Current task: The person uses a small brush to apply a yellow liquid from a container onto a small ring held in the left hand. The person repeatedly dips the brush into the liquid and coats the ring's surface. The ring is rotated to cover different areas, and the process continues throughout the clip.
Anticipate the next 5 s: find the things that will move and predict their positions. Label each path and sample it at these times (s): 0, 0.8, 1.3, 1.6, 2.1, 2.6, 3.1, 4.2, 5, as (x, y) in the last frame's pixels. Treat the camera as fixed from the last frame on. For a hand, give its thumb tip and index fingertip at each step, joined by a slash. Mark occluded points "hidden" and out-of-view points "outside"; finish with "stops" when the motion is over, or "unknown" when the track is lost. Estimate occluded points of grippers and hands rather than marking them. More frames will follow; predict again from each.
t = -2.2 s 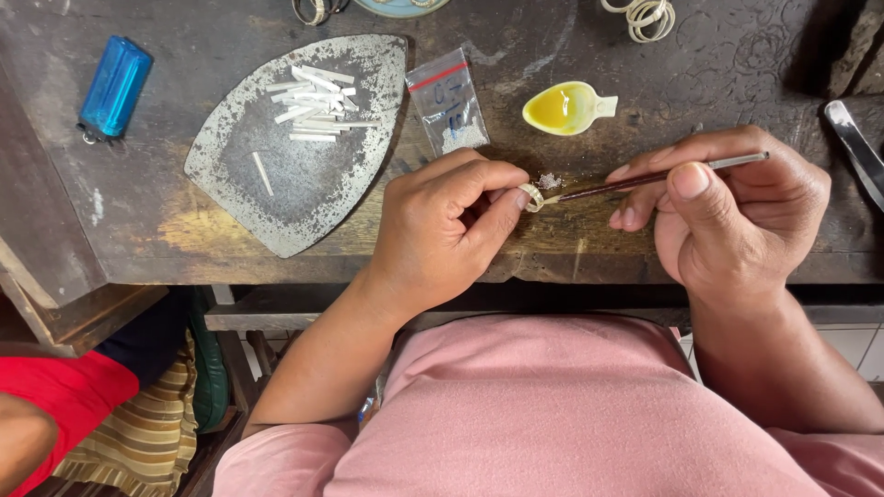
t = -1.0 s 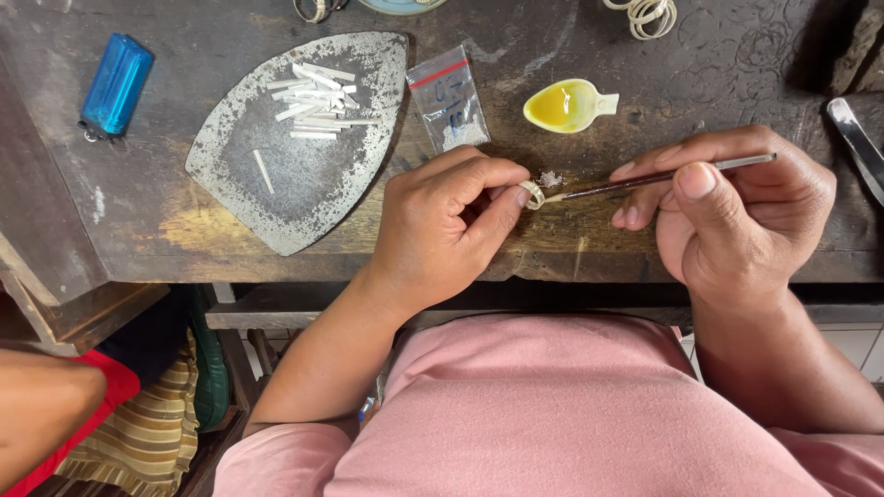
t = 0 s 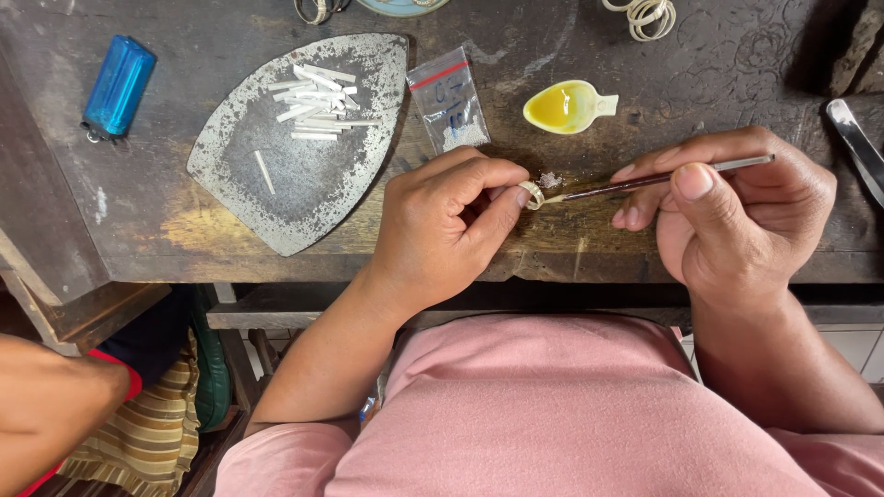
thin brown paintbrush: (659, 178) (658, 178) (660, 178) (658, 180) (659, 180) (664, 177) (667, 178) (677, 173) (655, 182)
right hand: (686, 170)/(668, 168) (684, 175)/(666, 166) (687, 174)/(670, 169) (681, 174)/(666, 169) (681, 175)/(666, 167) (696, 170)/(678, 165) (700, 171)/(682, 166) (709, 165)/(695, 162) (668, 187)/(667, 168)

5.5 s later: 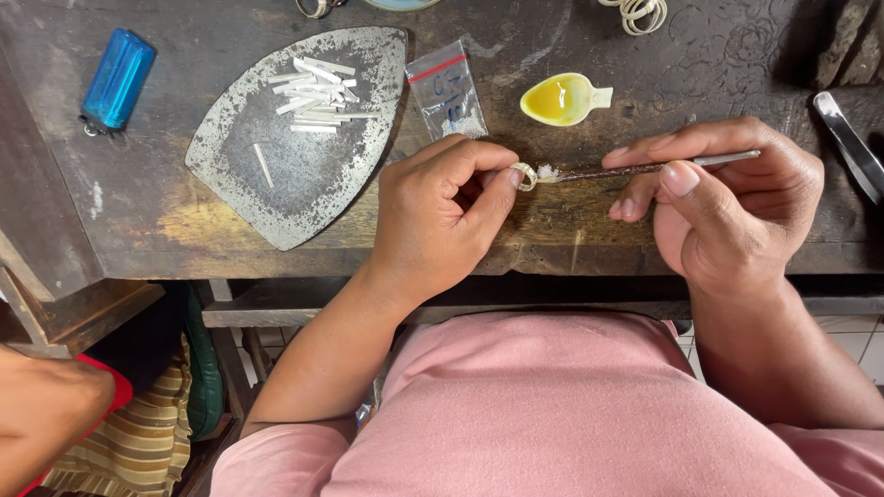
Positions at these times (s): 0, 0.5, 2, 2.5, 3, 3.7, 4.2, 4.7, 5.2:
small silver ring: (524, 177) (523, 177) (506, 202) (509, 210) (516, 207) (544, 40) (515, 23) (521, 24) (554, 50)
thin brown paintbrush: (651, 167) (649, 169) (663, 197) (661, 203) (688, 217) (862, 66) outside (656, 28) (642, 34)
left hand: (509, 167)/(513, 175) (509, 167)/(513, 175) (498, 201)/(512, 196) (503, 211)/(510, 217) (509, 202)/(514, 220) (542, 32)/(554, 58) (515, 13)/(532, 23) (514, 20)/(519, 51) (548, 45)/(556, 76)
right hand: (664, 170)/(662, 152) (661, 172)/(660, 155) (685, 199)/(666, 181) (686, 203)/(673, 184) (725, 247)/(692, 194) (857, 33)/outside (639, 6)/outside (588, 53)/(585, 28) (558, 69)/(576, 40)

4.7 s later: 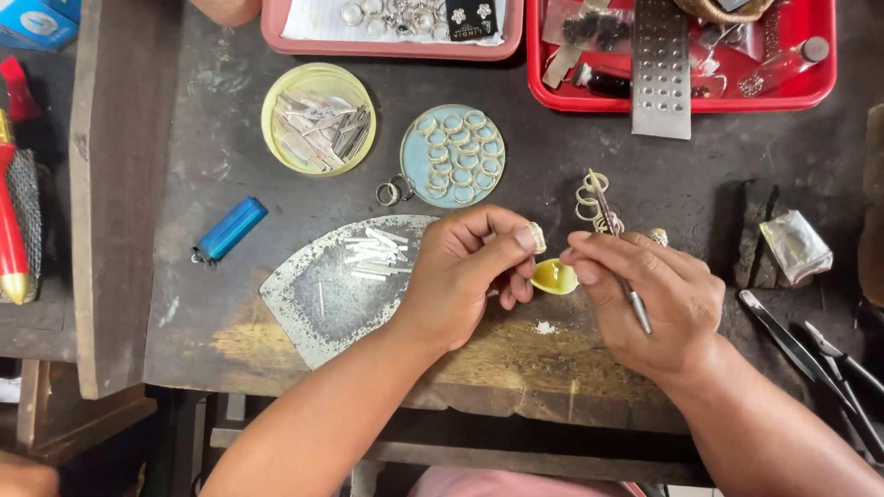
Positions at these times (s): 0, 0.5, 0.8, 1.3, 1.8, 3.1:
small silver ring: (536, 237) (556, 253) (563, 250) (568, 247) (578, 252) (558, 268)
left hand: (532, 235)/(534, 252) (553, 251)/(558, 268) (557, 256)/(568, 264) (561, 264)/(562, 251) (572, 273)/(564, 254) (558, 265)/(552, 226)
right hand: (579, 259)/(576, 245) (559, 264)/(570, 249) (568, 265)/(576, 251) (576, 258)/(569, 244) (583, 256)/(577, 247) (592, 253)/(568, 242)

